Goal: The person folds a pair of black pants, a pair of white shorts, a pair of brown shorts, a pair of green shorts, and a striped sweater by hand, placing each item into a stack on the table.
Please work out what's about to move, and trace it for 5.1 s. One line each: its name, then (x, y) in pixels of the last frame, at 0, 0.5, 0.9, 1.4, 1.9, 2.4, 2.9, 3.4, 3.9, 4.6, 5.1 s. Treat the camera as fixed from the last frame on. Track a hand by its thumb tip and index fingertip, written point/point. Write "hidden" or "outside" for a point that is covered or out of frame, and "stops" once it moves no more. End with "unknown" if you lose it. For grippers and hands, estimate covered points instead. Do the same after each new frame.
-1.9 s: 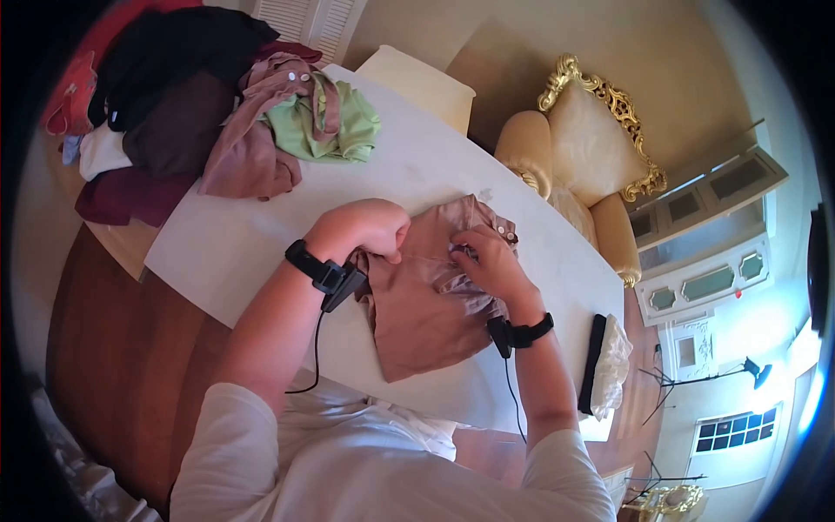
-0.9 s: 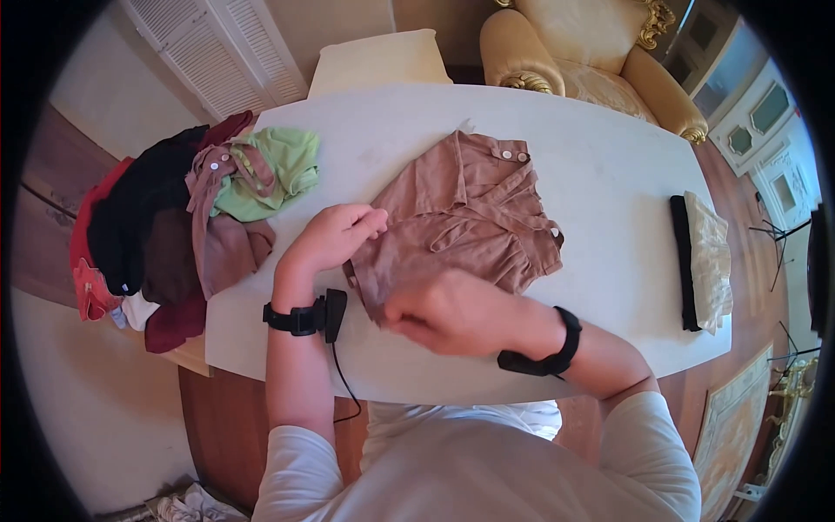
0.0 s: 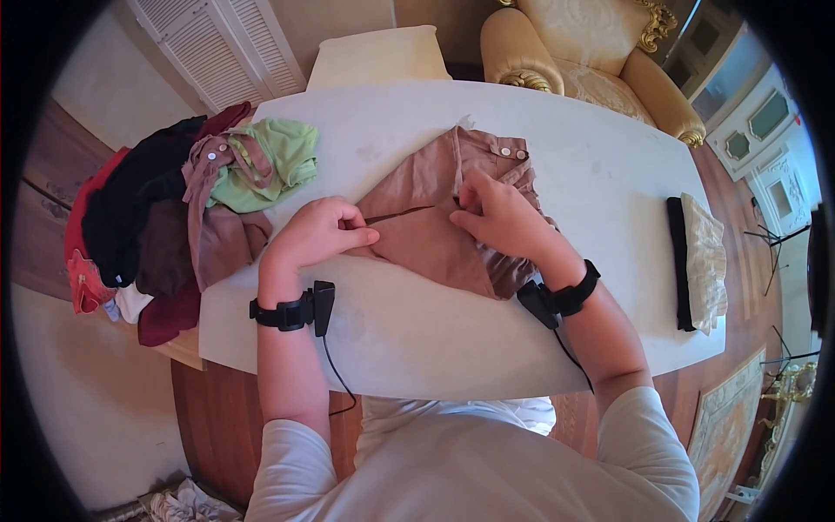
brown shorts with straps and white buttons: (454, 219) (451, 221) (452, 216) (450, 218) (455, 208) (457, 203) (464, 210) (465, 213) (468, 205) stops
left hand: (374, 238)/(357, 235) (361, 252)/(351, 238) (347, 242)/(345, 230) (358, 248)/(340, 244) (370, 253)/(353, 209) (357, 243)/(360, 220) (375, 246)/(361, 209) (367, 245)/(354, 217) (383, 251)/(367, 240) (365, 244)/(359, 234) (384, 261)/(379, 241)
right hand: (459, 218)/(470, 206) (453, 235)/(465, 218) (461, 207)/(469, 197) (461, 220)/(470, 211) (445, 274)/(444, 247) (463, 255)/(454, 246) (458, 284)/(462, 270) (491, 279)/(488, 275) (496, 235)/(501, 215) (502, 201)/(498, 194) (490, 203)/(486, 194)

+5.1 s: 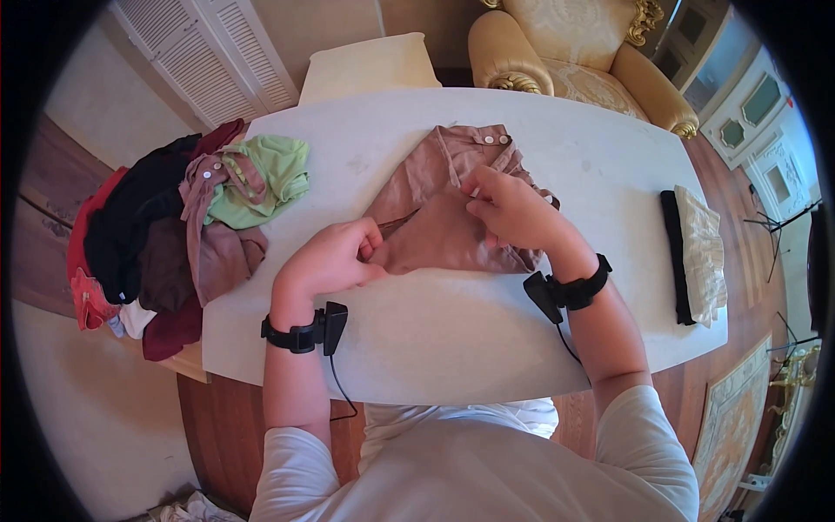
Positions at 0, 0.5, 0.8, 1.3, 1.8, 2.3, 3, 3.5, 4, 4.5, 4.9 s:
left hand: (377, 270)/(371, 251) (370, 245)/(368, 237) (377, 248)/(376, 232) (364, 251)/(369, 234) (383, 260)/(361, 242) (383, 273)/(370, 248) (381, 265)/(365, 256) (366, 276)/(356, 255) (350, 262)/(352, 254) (369, 262)/(351, 245) (375, 265)/(365, 251)
right hand: (478, 209)/(473, 200) (472, 278)/(473, 265) (469, 271)/(473, 265) (480, 258)/(480, 261) (470, 283)/(483, 275) (461, 267)/(470, 254) (473, 221)/(475, 199) (448, 256)/(456, 236) (445, 265)/(447, 251) (428, 271)/(436, 246) (455, 257)/(453, 235)

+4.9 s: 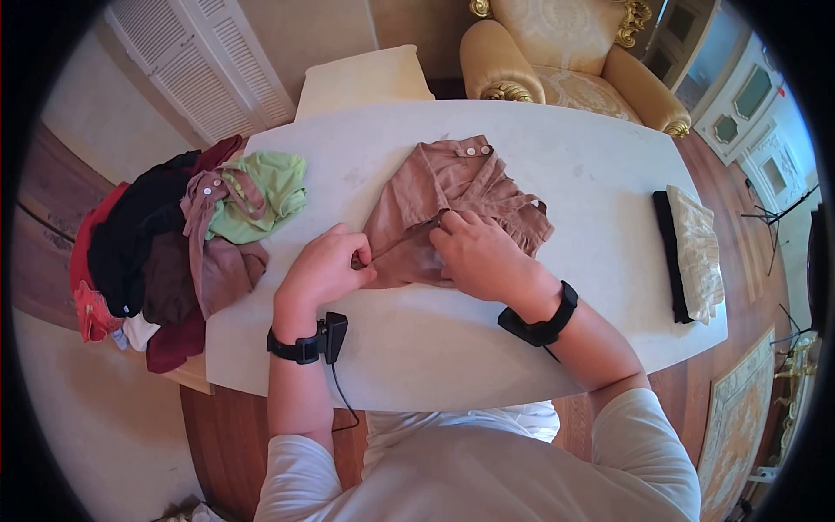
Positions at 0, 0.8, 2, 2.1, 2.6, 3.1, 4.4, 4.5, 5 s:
brown shorts with straps and white buttons: (454, 209) (451, 235) (443, 235) (442, 237) (443, 228) (447, 231) (443, 227) (441, 225) (442, 217)
left hand: (370, 276)/(360, 262) (427, 265)/(420, 235) (457, 330)/(450, 316) (460, 332)/(448, 317) (450, 332)/(445, 322) (445, 307)/(432, 297) (416, 327)/(419, 294) (419, 322)/(417, 290) (422, 252)/(404, 255)
right hand: (448, 266)/(445, 244) (504, 248)/(498, 235) (473, 211)/(479, 197) (479, 218)/(481, 204) (515, 254)/(505, 249) (503, 269)/(497, 255) (474, 306)/(467, 300) (477, 283)/(476, 281) (477, 251)/(481, 216)

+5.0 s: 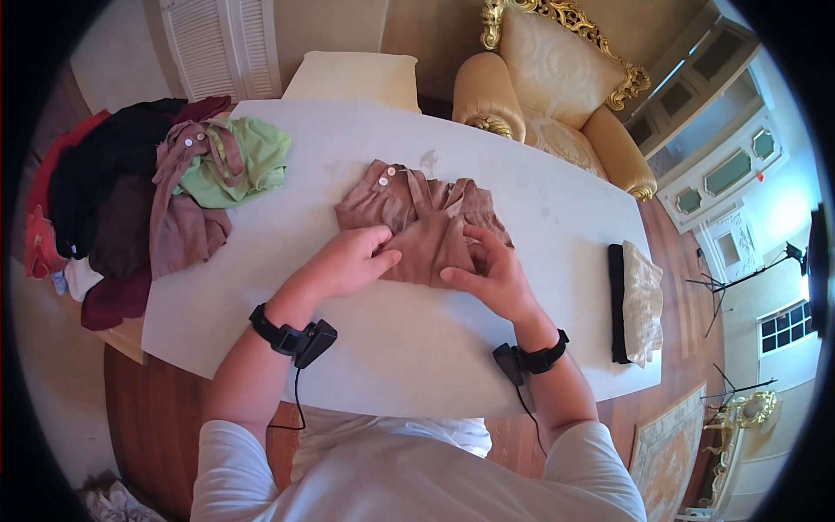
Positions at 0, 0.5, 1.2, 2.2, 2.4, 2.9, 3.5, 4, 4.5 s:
brown shorts with straps and white buttons: (423, 228) (409, 244) (412, 244) (409, 238) (410, 237) (417, 231) (406, 225) (413, 228) (421, 223)
left hand: (396, 258)/(376, 257) (393, 264)/(373, 268) (398, 295)/(388, 278) (373, 233)/(368, 226) (371, 235)/(367, 224) (414, 288)/(418, 242) (406, 269)/(406, 223) (409, 268)/(403, 224) (416, 265)/(424, 259)
right hand: (451, 267)/(457, 236) (450, 263)/(456, 224) (434, 289)/(443, 250) (439, 266)/(445, 227) (440, 261)/(443, 230) (443, 267)/(437, 252) (428, 268)/(423, 224) (486, 231)/(490, 206) (450, 270)/(446, 260)

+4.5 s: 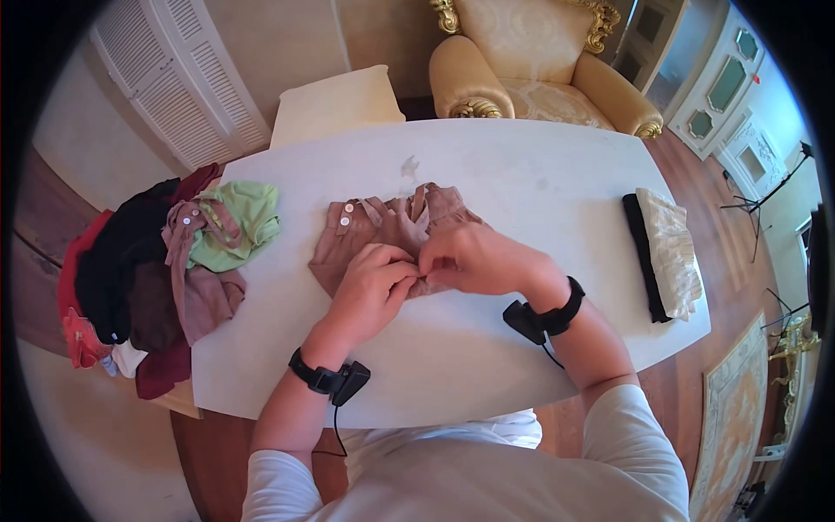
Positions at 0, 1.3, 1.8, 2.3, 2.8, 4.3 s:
brown shorts with straps and white buttons: (402, 238) (412, 257) (402, 257) (412, 261) (412, 257) (406, 256)
left hand: (410, 278)/(416, 270) (413, 290)/(410, 271) (415, 312)/(418, 288) (403, 301)/(394, 257) (389, 271)/(375, 234) (385, 299)/(397, 271)
right hand: (441, 276)/(436, 266) (477, 259)/(499, 253) (450, 265)/(475, 264) (438, 247)/(446, 222) (432, 229)/(432, 208) (459, 246)/(421, 240)

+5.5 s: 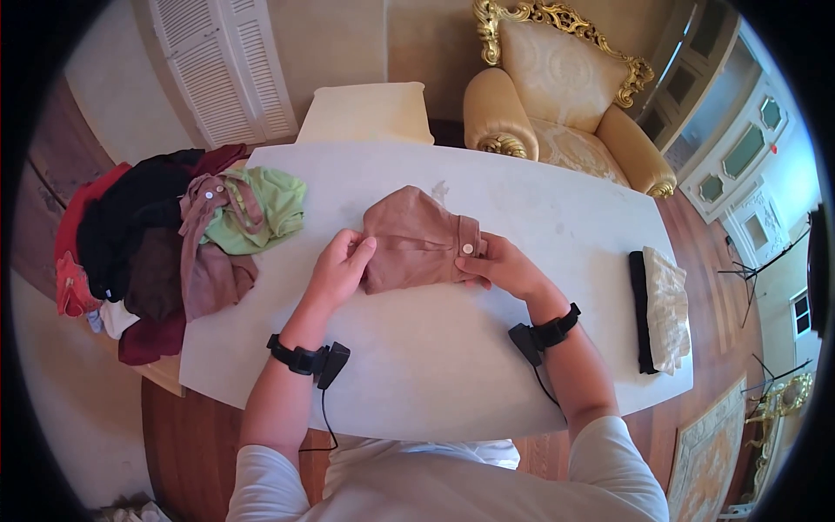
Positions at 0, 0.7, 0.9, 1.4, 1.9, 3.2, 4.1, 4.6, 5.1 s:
brown shorts with straps and white buttons: (417, 241) (411, 262) (410, 262) (417, 283) (429, 280) (432, 297) (428, 304) (440, 339) (433, 327)
left hand: (375, 243)/(369, 243) (371, 256)/(356, 257) (365, 257)/(348, 245) (382, 297)/(383, 275) (402, 293)/(410, 257) (428, 283)/(432, 253) (402, 253)/(399, 249) (423, 313)/(425, 307) (412, 291)/(422, 287)
right hand: (457, 256)/(459, 255) (457, 262)/(463, 252) (456, 257)/(469, 245) (459, 270)/(472, 260) (476, 262)/(484, 247) (441, 250)/(436, 239) (438, 252)/(441, 253) (423, 282)/(438, 282) (430, 297)/(436, 291)

